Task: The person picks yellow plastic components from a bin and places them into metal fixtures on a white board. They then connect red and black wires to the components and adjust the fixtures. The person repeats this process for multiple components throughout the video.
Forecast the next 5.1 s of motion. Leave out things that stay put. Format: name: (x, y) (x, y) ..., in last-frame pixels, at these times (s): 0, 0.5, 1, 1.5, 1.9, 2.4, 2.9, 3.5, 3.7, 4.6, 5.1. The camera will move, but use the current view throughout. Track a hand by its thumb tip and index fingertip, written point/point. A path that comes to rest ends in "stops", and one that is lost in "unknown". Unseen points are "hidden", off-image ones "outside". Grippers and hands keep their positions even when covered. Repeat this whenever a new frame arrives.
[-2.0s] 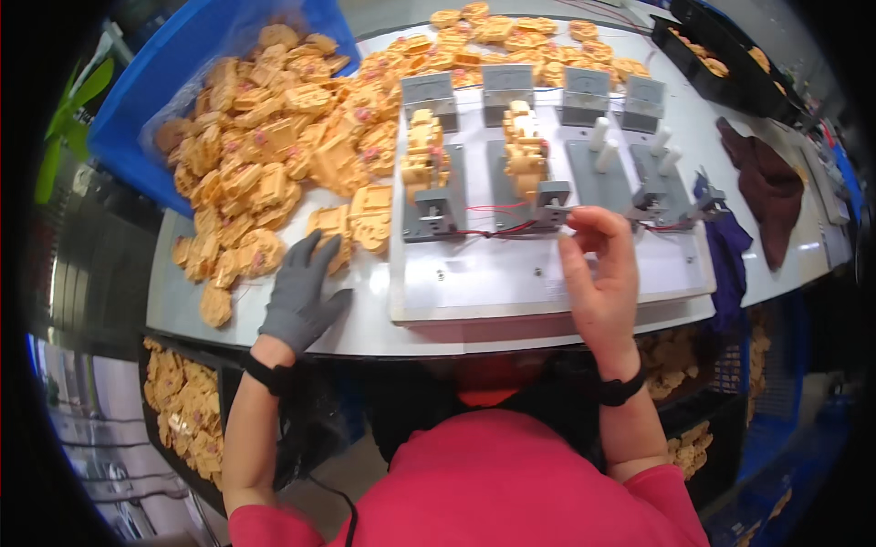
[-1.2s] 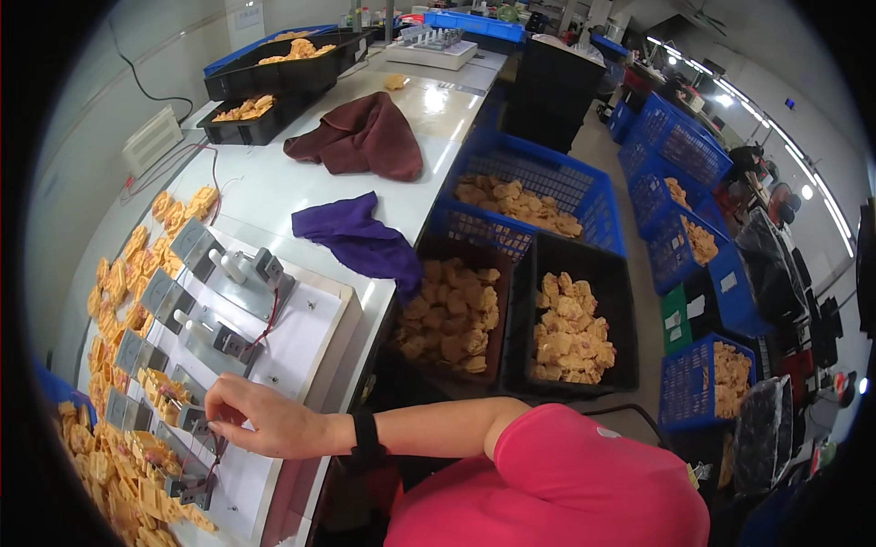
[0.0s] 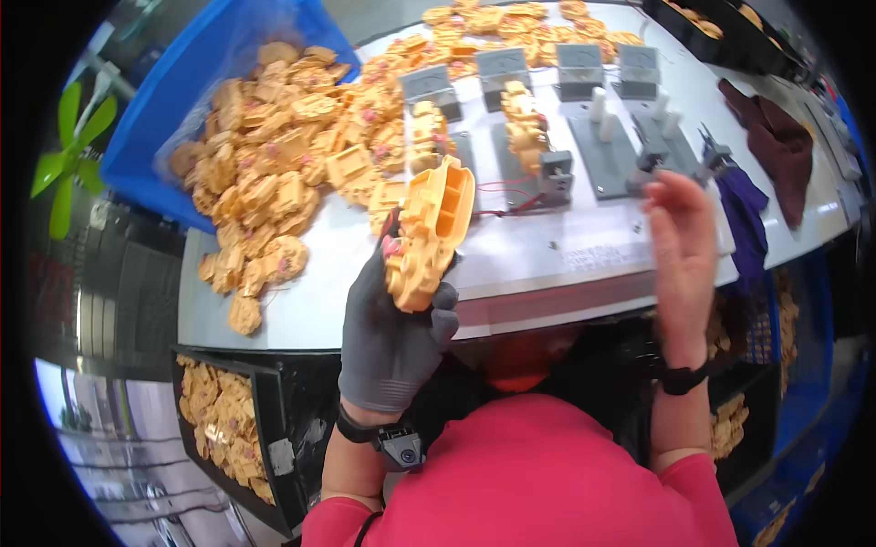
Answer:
yellow plastic gearbox: (430, 235) (402, 231) (422, 227) (452, 195) (482, 142) (585, 90) (602, 130) (609, 118) stops
gray metal sliding fixture clamp: (653, 163) (653, 163) (653, 163) (657, 173) (656, 184) (659, 190) (660, 190) (655, 174) stops
left hand: (377, 254)/(422, 228) (353, 235)/(406, 218) (357, 213)/(424, 194) (380, 172)/(460, 166) (420, 113)/(474, 120) (601, 72)/(569, 61) (642, 128)/(606, 97) (352, 252)/(330, 186) (310, 309)/(295, 276) (350, 290)/(339, 269) (350, 289)/(339, 270)
right hand: (644, 217)/(656, 176) (626, 221)/(628, 200) (667, 198)/(679, 169) (649, 194)/(653, 162) (649, 200)/(649, 176) (644, 207)/(646, 190) (646, 209)/(648, 189) (655, 202)/(665, 181) (681, 223)/(684, 204) (650, 497)/(646, 480) (646, 496)/(643, 479)

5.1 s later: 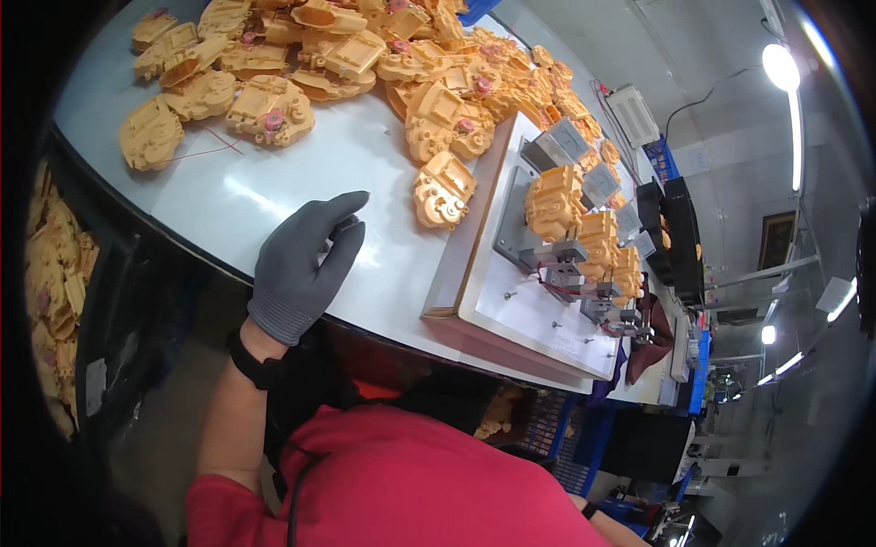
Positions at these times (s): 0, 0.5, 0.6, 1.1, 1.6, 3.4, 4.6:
left hand: (354, 230)/(360, 199) (355, 229)/(362, 199) (357, 227)/(362, 198) (355, 228)/(360, 198) (349, 228)/(356, 197) (304, 234)/(309, 213) (309, 213)/(312, 192)
right hand: (525, 518)/(506, 508) (535, 515)/(514, 504) (530, 512)/(508, 499) (529, 513)/(506, 499) (519, 510)/(496, 495) (604, 352)/(599, 354) (573, 345)/(582, 343)

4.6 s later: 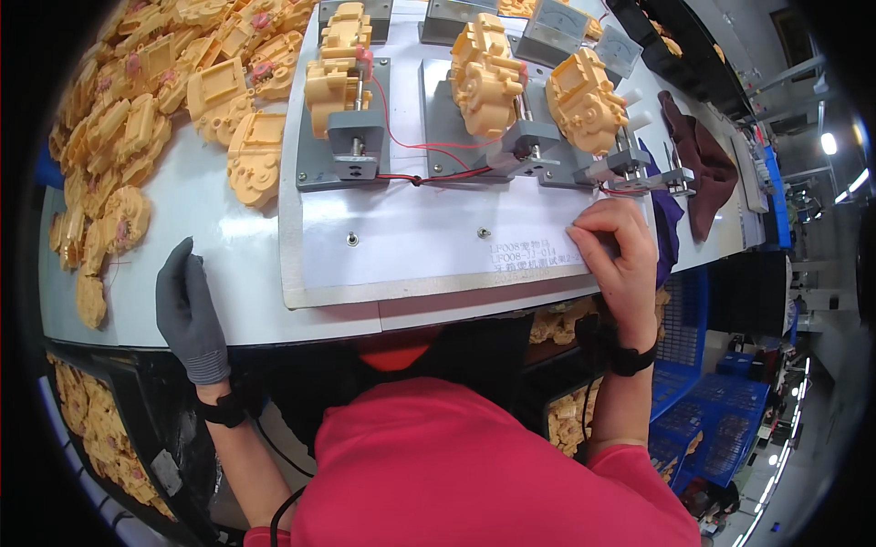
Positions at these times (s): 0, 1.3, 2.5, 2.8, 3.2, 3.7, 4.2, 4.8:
left hand: (191, 264)/(187, 244) (198, 265)/(193, 240) (358, 255)/(352, 229) (359, 243)/(353, 223) (356, 244)/(354, 233) (364, 243)/(359, 233) (378, 242)/(367, 232) (384, 241)/(371, 232)
right hand: (574, 234)/(584, 226) (498, 230)/(499, 224) stops

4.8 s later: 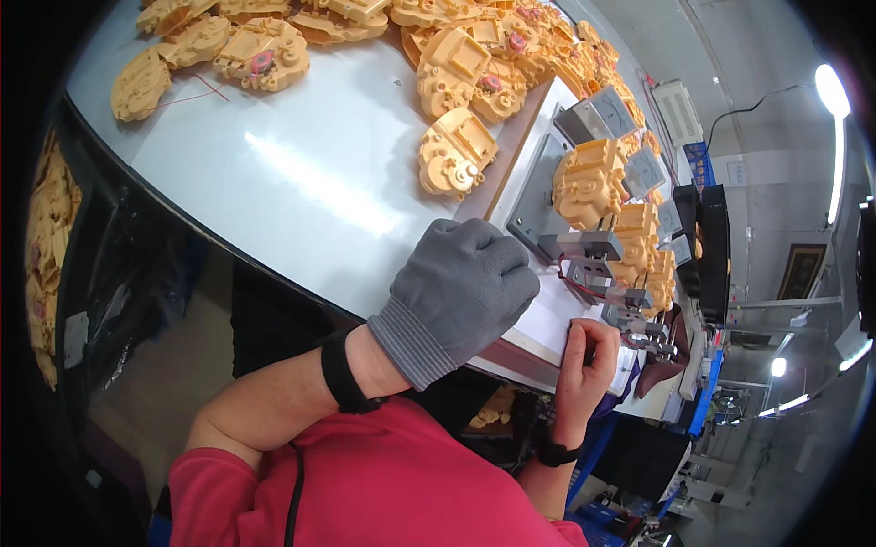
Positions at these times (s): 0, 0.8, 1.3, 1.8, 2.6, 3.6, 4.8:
gray metal sliding fixture clamp: (656, 339) (656, 339) (656, 339) (656, 339) (656, 339) (656, 339) (636, 329)
left hand: (519, 296)/(520, 287) (515, 297)/(520, 288) (513, 298)/(515, 288) (469, 280)/(484, 269) (443, 281)/(443, 258) (444, 279)/(451, 260) (477, 280)/(474, 253)
right hand: (575, 329)/(576, 329) (573, 329)/(575, 329) (572, 328)/(574, 328) (555, 321)/(562, 322) (545, 328)/(560, 326) (577, 346)/(603, 331) (606, 334)/(606, 336)

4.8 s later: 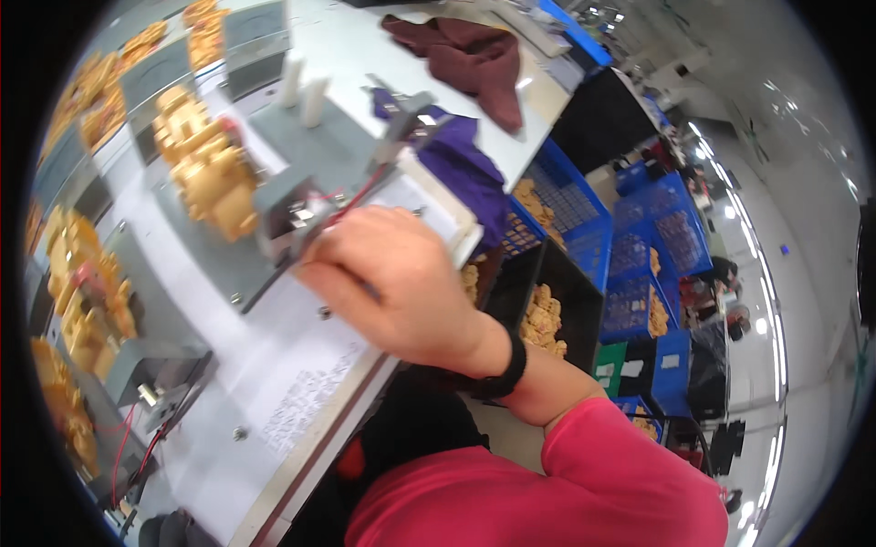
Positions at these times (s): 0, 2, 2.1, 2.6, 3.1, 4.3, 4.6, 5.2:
gray metal sliding fixture clamp: (309, 223) (352, 221) stops
left hand: (197, 530)/(175, 514) (215, 539)/(185, 517) (214, 539)/(185, 516) (212, 530)/(187, 518) (211, 540)/(184, 520) (197, 521)/(177, 513) stops
right hand: (314, 270)/(323, 265) (334, 263)/(332, 268) (334, 263)/(332, 268) (336, 263)/(330, 267) (337, 261)/(331, 266) (326, 265)/(334, 263) (335, 260)/(333, 265) (335, 258)/(333, 261)

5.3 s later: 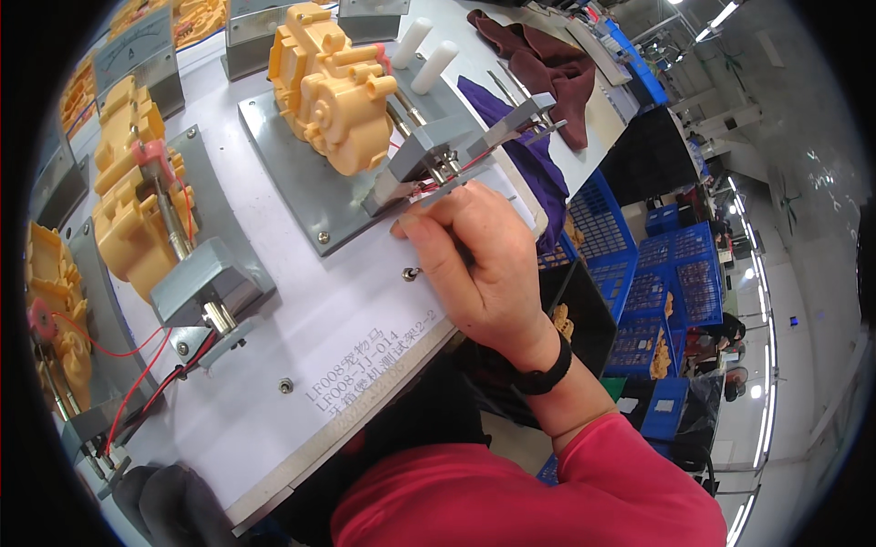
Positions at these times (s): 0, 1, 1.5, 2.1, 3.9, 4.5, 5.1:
left hand: (192, 480)/(169, 467) (192, 478)/(170, 472) (185, 478)/(163, 463) (178, 472)/(162, 460) (163, 490)/(147, 482) (136, 509)/(106, 470) unknown

